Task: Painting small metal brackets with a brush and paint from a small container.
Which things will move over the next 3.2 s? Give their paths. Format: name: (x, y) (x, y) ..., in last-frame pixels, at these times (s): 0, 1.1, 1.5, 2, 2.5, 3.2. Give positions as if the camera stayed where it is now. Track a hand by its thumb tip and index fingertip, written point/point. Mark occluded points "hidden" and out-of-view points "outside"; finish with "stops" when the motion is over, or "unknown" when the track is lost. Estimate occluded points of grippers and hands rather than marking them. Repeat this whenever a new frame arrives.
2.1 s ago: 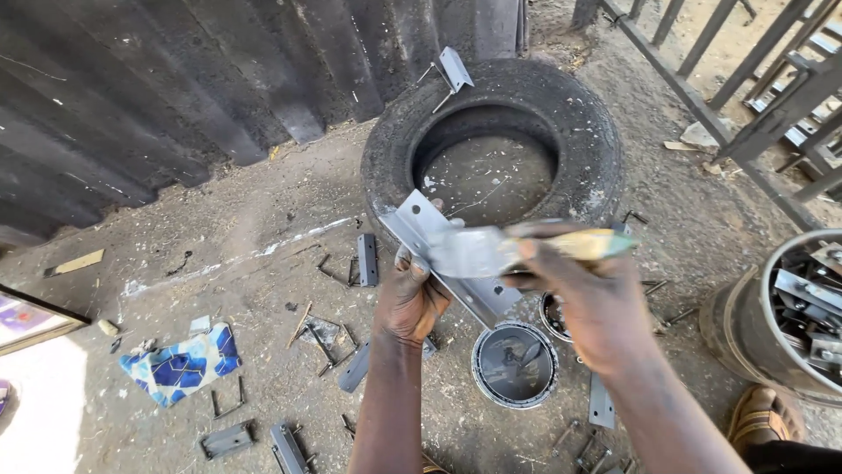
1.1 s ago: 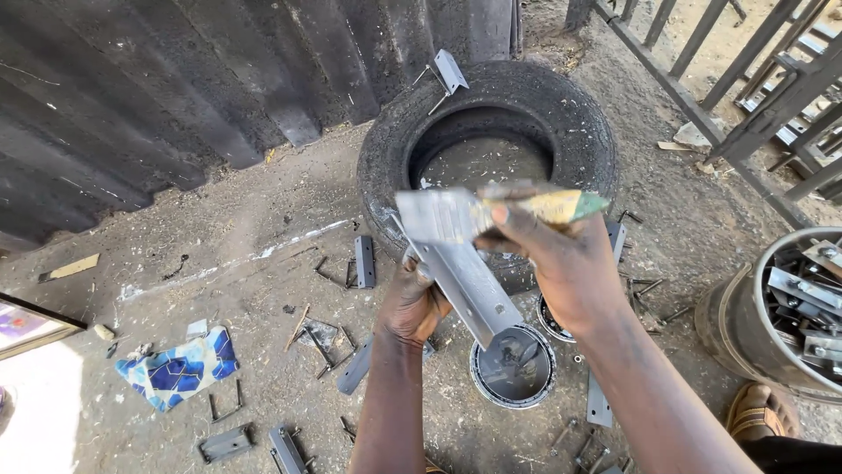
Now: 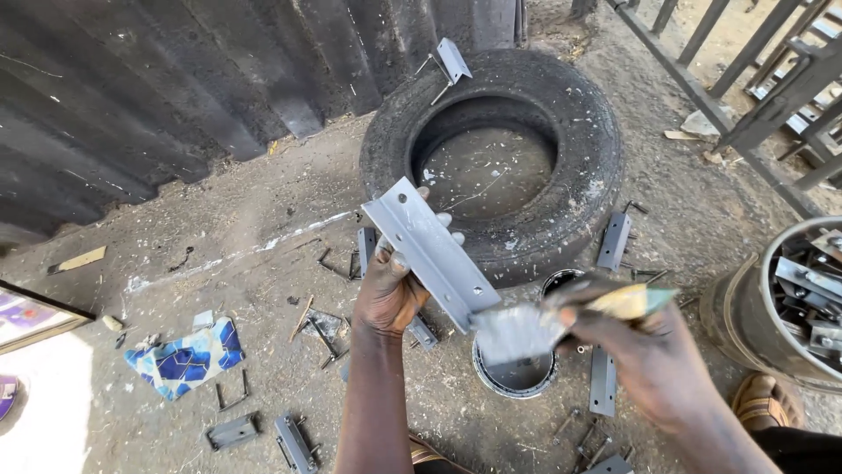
paintbrush with yellow and green handle: (568, 319) (564, 318) (547, 296) (503, 249) (556, 180) (538, 307)
grey metal angle bracket with holes: (430, 254) (437, 255) (458, 267) (473, 270) (481, 283) (442, 246)
left hand: (401, 266)/(421, 196) (412, 264)/(431, 202) (436, 271)/(459, 216) (450, 266)/(460, 220) (453, 282)/(484, 226) (419, 253)/(441, 203)
right hand: (569, 319)/(552, 302) (568, 311)/(551, 306) (547, 313)/(522, 302) (497, 274)/(477, 234) (566, 183)/(553, 169) (524, 321)/(508, 293)

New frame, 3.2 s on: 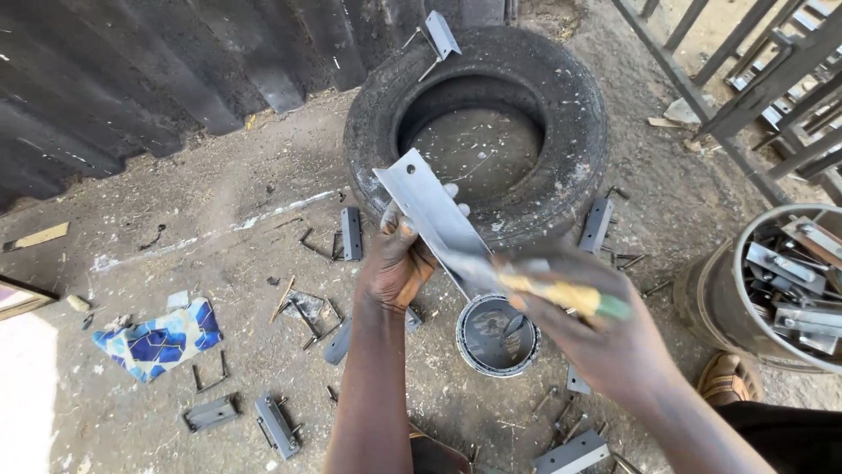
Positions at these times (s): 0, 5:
grey metal angle bracket with holes: (434, 224) (473, 349)
left hand: (411, 230)/(433, 179) (481, 401)/(476, 404)

